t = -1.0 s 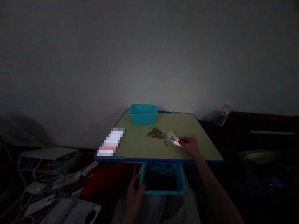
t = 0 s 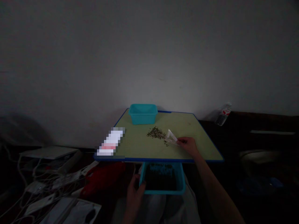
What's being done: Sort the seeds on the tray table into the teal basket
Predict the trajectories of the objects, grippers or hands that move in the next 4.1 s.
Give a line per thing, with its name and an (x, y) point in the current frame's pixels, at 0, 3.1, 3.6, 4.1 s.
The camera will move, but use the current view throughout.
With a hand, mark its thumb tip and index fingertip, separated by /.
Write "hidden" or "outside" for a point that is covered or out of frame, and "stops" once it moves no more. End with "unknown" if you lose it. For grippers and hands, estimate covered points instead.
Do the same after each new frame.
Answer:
translucent plastic triangle ruler: (171, 138) (169, 151) (166, 142) (162, 147)
small cluster of dark seeds: (166, 143) (159, 151) stops
left hand: (145, 180)/(143, 181) (141, 176)/(140, 181) (137, 176)/(136, 181) (136, 177)/(136, 180)
right hand: (178, 142)/(176, 141) (176, 156)/(175, 156) (173, 147)/(171, 145) (169, 150)/(167, 150)

